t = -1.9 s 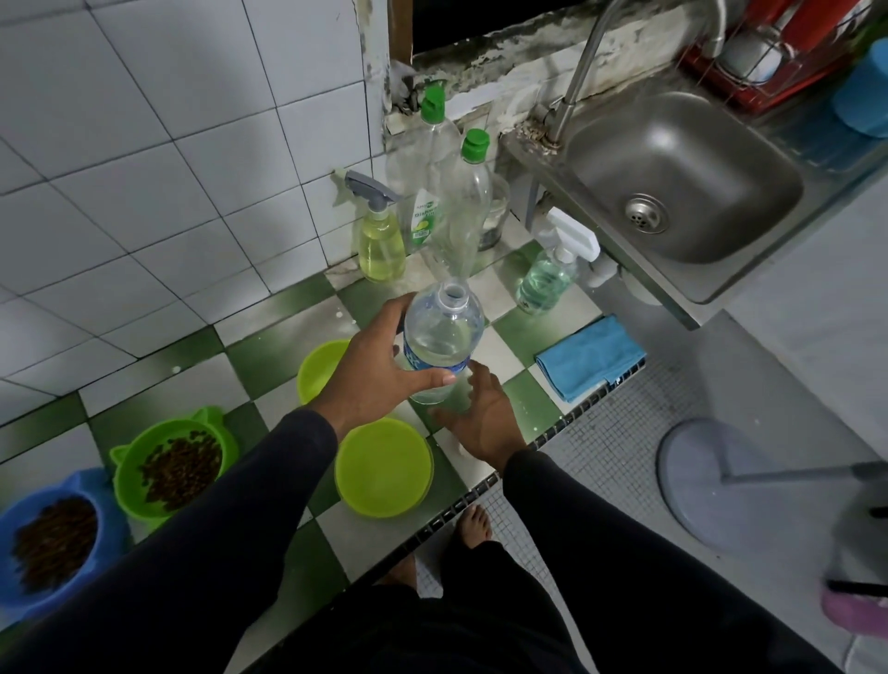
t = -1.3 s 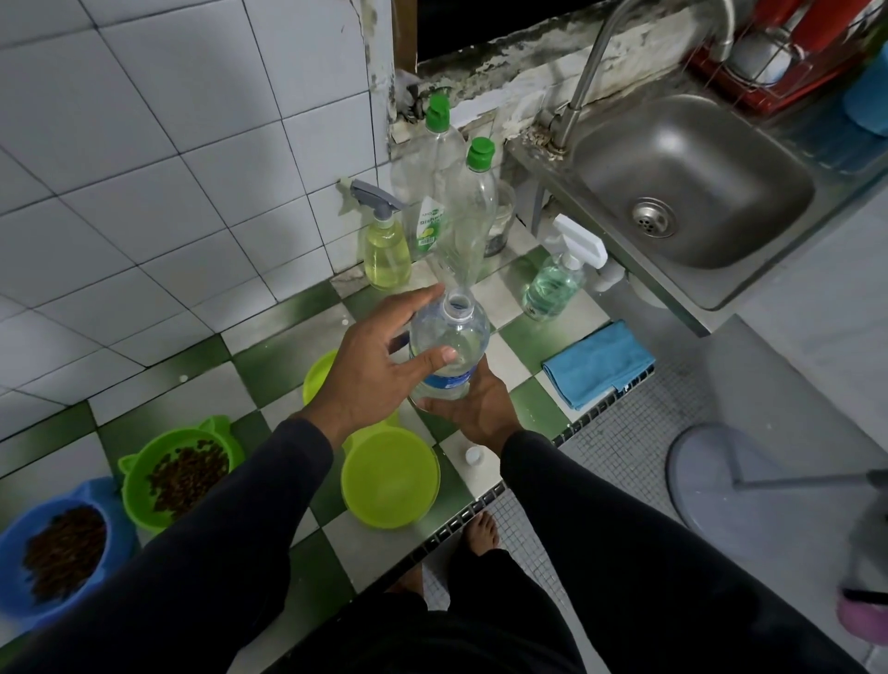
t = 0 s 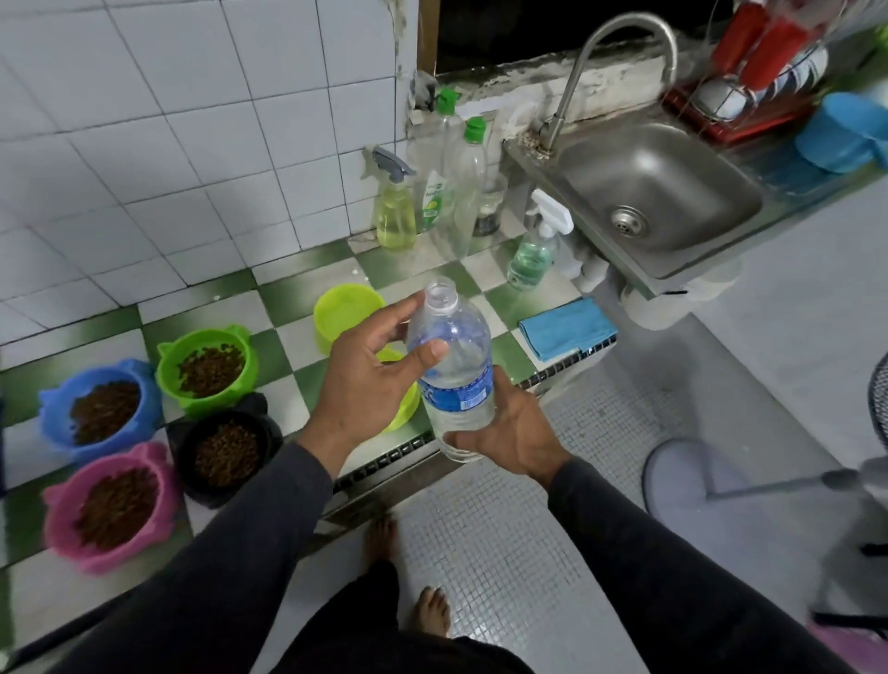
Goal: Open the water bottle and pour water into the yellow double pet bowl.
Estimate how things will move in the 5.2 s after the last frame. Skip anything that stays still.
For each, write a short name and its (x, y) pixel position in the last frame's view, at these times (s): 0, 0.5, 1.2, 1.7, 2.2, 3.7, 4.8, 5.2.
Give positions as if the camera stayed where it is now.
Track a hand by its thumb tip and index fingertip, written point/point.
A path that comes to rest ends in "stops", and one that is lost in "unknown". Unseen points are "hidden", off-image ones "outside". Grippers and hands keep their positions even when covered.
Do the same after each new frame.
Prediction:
clear plastic water bottle with blue label: (455, 378) (466, 459) (475, 480) (468, 472) (463, 467) (464, 474) stops
left hand: (444, 339)/(425, 293) (432, 418)/(418, 398) (419, 429)/(418, 414) (413, 423)/(416, 425) (403, 418)/(410, 421) (398, 421)/(412, 427) stops
right hand: (448, 441)/(469, 386) (471, 523)/(483, 457) (483, 533)/(489, 482) (474, 523)/(484, 475) (471, 520)/(475, 473) (472, 522)/(475, 479) stops

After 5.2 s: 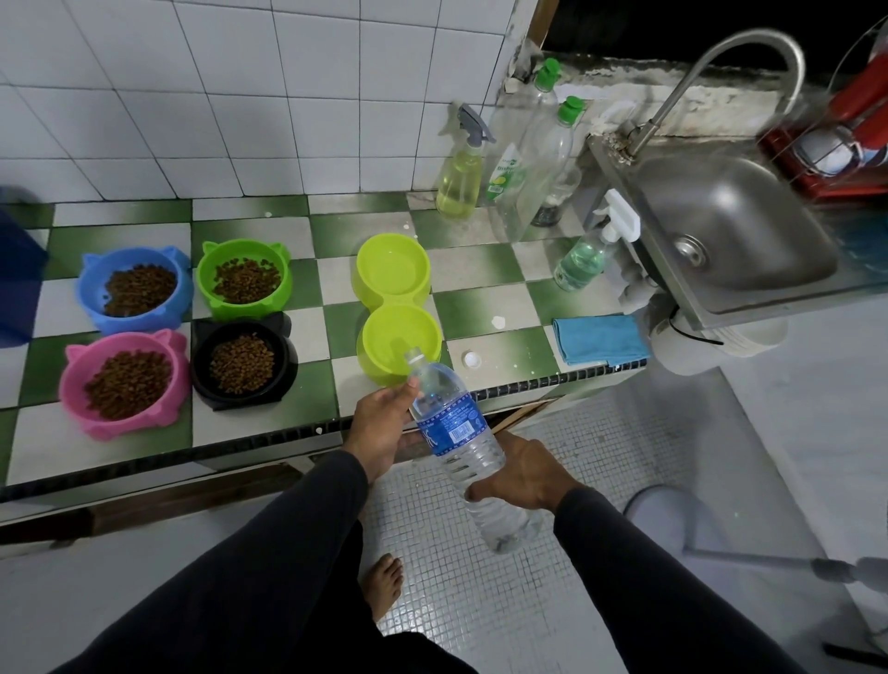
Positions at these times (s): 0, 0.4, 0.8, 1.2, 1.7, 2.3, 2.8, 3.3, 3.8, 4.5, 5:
clear plastic water bottle with blue label: (468, 446) (464, 441) (457, 413) (454, 372) (452, 354) (453, 343) stops
left hand: (417, 377)/(427, 389) (420, 373)/(423, 382) (412, 347)/(417, 350) (410, 306)/(414, 311) (409, 287)/(414, 295) stops
right hand: (461, 493)/(476, 457) (462, 491)/(473, 456) (469, 470)/(475, 427) (449, 419)/(469, 382) (450, 397)/(472, 366) (456, 381)/(473, 355) stops

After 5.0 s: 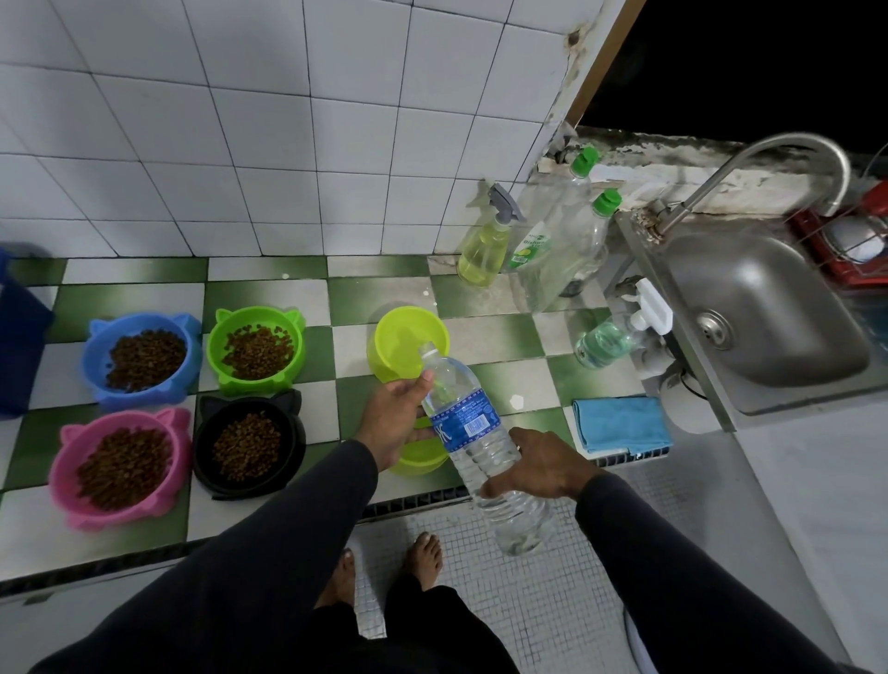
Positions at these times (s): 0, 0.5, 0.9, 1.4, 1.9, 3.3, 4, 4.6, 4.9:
clear plastic water bottle with blue label: (479, 445) (482, 410) (501, 359) (522, 341) (516, 353) (530, 356) (519, 358) stops
small white bottle cap: hidden hidden hidden (499, 443) (499, 443) (500, 444) (612, 345) (595, 300) (584, 304)
left hand: (432, 373)/(436, 385) (444, 340)/(443, 346) (487, 299)/(478, 288) (531, 304)/(514, 272) (538, 337)/(520, 294) (538, 349)/(527, 296) (507, 385)/(495, 314) (522, 387)/(509, 327) (519, 387)/(507, 330)
right hand: (481, 491)/(496, 454) (482, 465)/(497, 425) (493, 417)/(517, 378) (498, 390)/(518, 347) (484, 397)/(511, 357) (487, 454)/(485, 438) (576, 360)/(591, 344) (568, 313)/(571, 294) (562, 317)/(555, 290)

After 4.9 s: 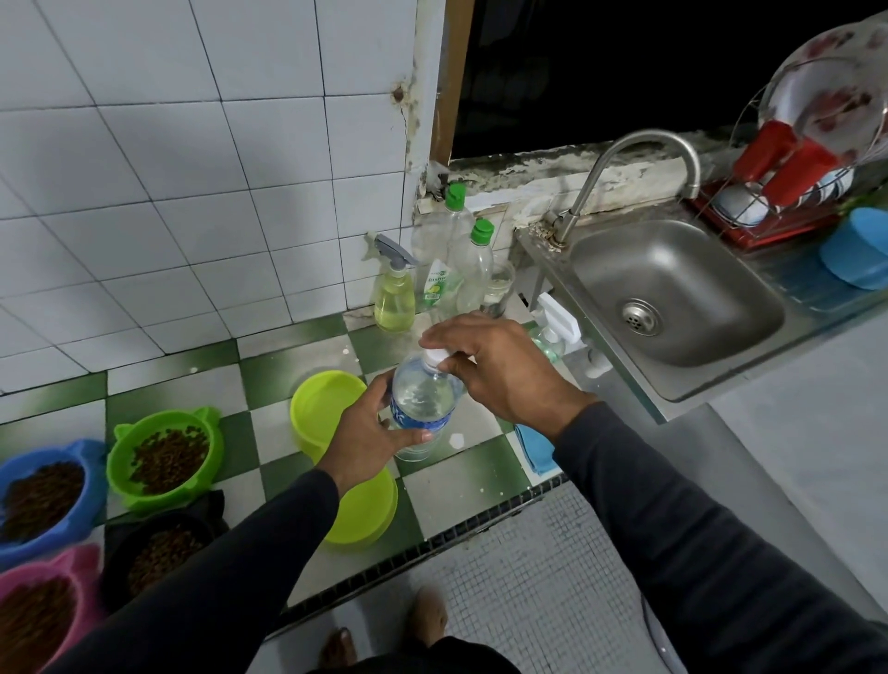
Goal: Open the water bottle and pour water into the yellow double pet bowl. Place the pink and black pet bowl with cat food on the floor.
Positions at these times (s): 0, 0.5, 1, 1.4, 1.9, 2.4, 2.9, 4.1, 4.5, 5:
left hand: (431, 436)/(410, 380) (430, 433)/(409, 375) (428, 434)/(409, 376) (427, 434)/(409, 377) (429, 435)/(409, 378) (429, 436)/(408, 378) (428, 436)/(409, 377) (250, 484)/(239, 439) (92, 591)/(84, 553) outside
right hand: (440, 363)/(427, 338) (440, 368)/(428, 330) (434, 369)/(421, 325) (422, 370)/(422, 328) (422, 366)/(418, 331) (424, 368)/(419, 334) (425, 363)/(422, 339) (345, 433)/(359, 387) (231, 540)/(249, 493) (134, 667)/(160, 610)

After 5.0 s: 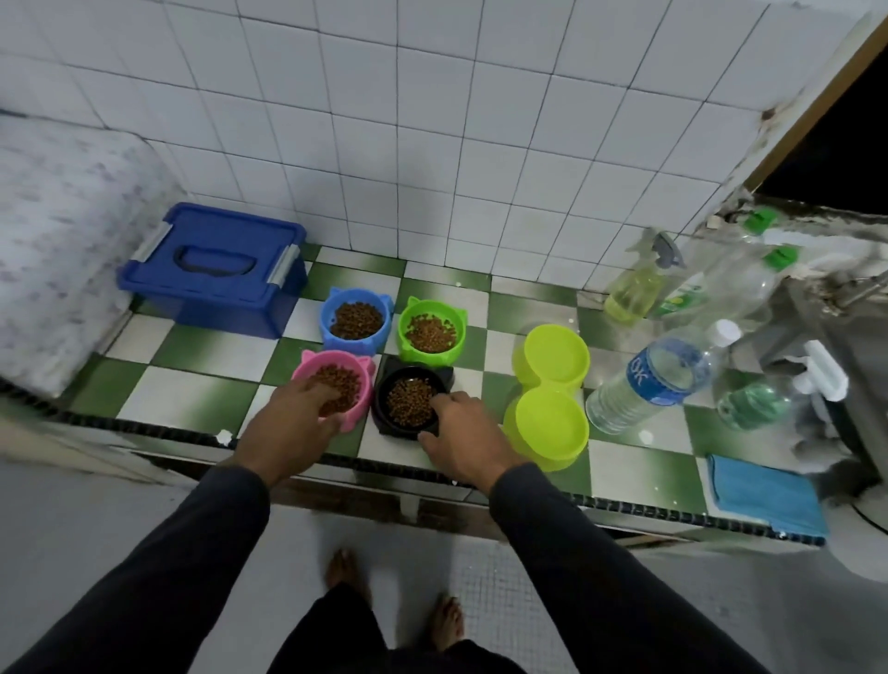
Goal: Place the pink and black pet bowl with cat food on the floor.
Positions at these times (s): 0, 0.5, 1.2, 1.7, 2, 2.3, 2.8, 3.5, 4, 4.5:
pink cat-ear bowl with kibble: (332, 388) (332, 388) (332, 388) (332, 387) (330, 383) (326, 350) (307, 253) (190, 144) outside outside
black cat-ear bowl with kibble: (411, 400) (411, 400) (411, 400) (409, 396) (406, 389) (410, 358) (409, 257) (328, 129) (84, 96) outside
left hand: (343, 417)/(349, 397) (301, 410)/(296, 389) (304, 396)/(306, 387) (302, 385)/(312, 375) (301, 384)/(310, 359) (294, 346)/(300, 323) (260, 246)/(258, 227) (126, 134)/(123, 119) outside outside
right hand: (423, 432)/(437, 412) (391, 440)/(407, 423) (421, 417)/(445, 419) (419, 420)/(439, 418) (414, 406)/(442, 390) (422, 377)/(449, 356) (423, 274)/(454, 253) (344, 131)/(378, 110) (87, 87)/(129, 64) outside

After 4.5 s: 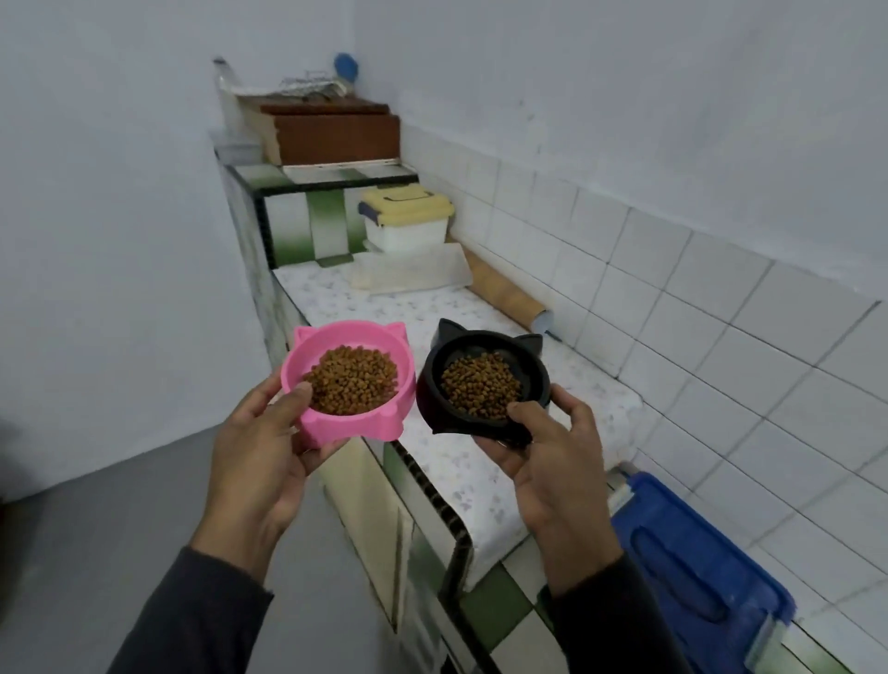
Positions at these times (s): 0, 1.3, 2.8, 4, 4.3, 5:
pink cat-ear bowl with kibble: (350, 379) (98, 307) (130, 343) (185, 444) (185, 452) (184, 459)
black cat-ear bowl with kibble: (483, 384) (201, 287) (188, 329) (225, 429) (228, 436) (236, 442)
left hand: (310, 391)/(304, 366) (66, 321)/(54, 310) (117, 351)/(104, 348) (175, 452)/(165, 450) (176, 458)/(165, 458) (173, 463)/(167, 462)
right hand: (508, 407)/(537, 383) (213, 290)/(230, 269) (198, 332)/(207, 315) (235, 432)/(239, 418) (238, 438)/(243, 424) (244, 440)/(252, 433)

